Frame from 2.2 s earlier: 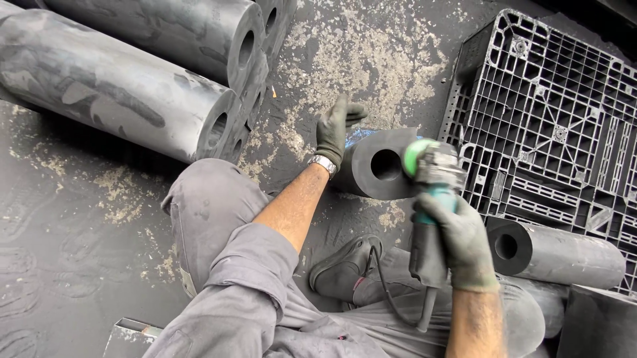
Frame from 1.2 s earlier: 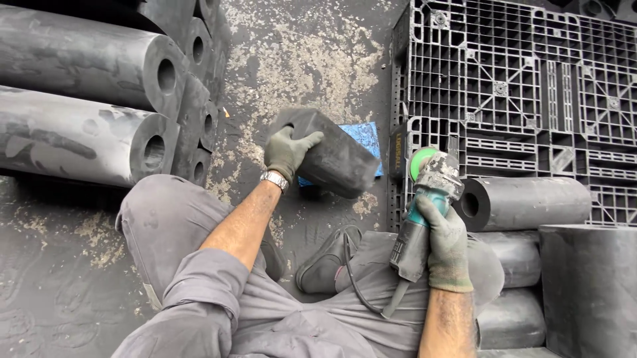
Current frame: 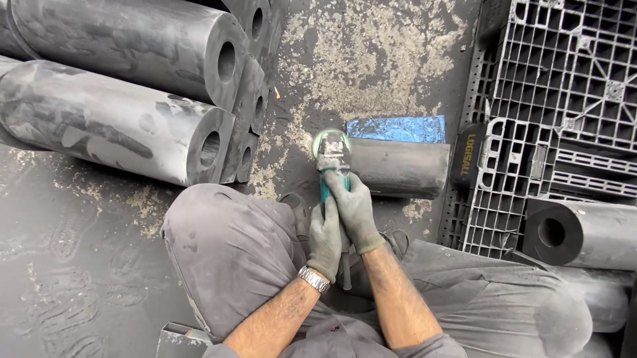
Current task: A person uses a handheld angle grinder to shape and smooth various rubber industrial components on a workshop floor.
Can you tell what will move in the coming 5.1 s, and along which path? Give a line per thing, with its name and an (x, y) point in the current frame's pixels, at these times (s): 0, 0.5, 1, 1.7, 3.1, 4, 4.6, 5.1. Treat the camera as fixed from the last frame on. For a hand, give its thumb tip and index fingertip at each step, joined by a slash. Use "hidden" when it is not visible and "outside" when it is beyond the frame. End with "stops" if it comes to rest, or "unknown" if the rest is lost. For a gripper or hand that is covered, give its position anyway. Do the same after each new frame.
teal angle grinder with green disc: (334, 181) (333, 178) (364, 179) (371, 180) (407, 178) (514, 221) (556, 232) (560, 233)
short D-shaped black rubber block with bore: (386, 168) (386, 168) (386, 168) (386, 168) (386, 168) (386, 168) (376, 163) (367, 162)
left hand: (330, 200)/(335, 205) (332, 198)/(332, 201) (363, 201)/(357, 196) (366, 200)/(358, 195) (411, 189)/(400, 189) (493, 251)/(474, 214) (440, 173)/(433, 139) (421, 186)/(422, 175)
right hand: (329, 175)/(331, 179) (333, 168)/(329, 177) (364, 172)/(361, 178) (371, 172)/(368, 177) (415, 166)/(406, 172) (519, 208)/(509, 204) (577, 226)/(545, 220) (576, 224)/(544, 219)

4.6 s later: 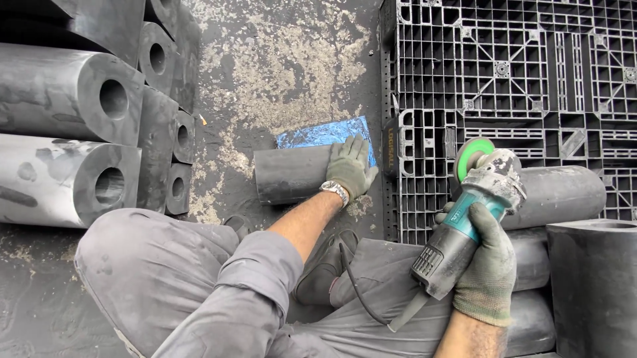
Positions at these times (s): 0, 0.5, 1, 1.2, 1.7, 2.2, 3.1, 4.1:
teal angle grinder with green disc: (466, 217) (467, 217) (455, 229) (452, 232) (443, 226) (434, 235) (434, 231) (433, 245)
short D-shaped black rubber block with bore: (309, 174) (306, 173) (274, 180) (253, 186) (213, 173) (314, 175) (332, 167) (327, 167)
left hand: (376, 172)/(364, 140) (366, 187)/(366, 176) (306, 204)/(304, 184) (286, 210)/(273, 191) (260, 168)/(232, 172) (320, 206)/(312, 192) (324, 208)/(336, 174) (388, 267)/(389, 255)
right hand: (480, 208)/(457, 206) (476, 207)/(455, 205) (462, 216)/(450, 209) (456, 220)/(447, 213) (451, 219)/(445, 212) (441, 220)/(431, 212) (435, 221)/(426, 214) (446, 233)/(432, 216)

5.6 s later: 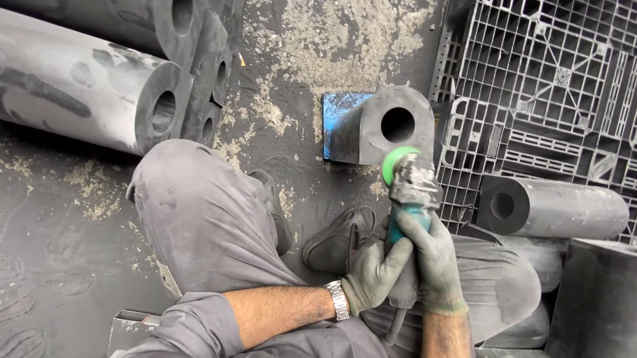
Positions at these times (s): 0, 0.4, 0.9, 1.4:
right hand: (411, 217)/(405, 210) (400, 217)/(397, 208) (396, 218)/(393, 208) (404, 215)/(401, 211)

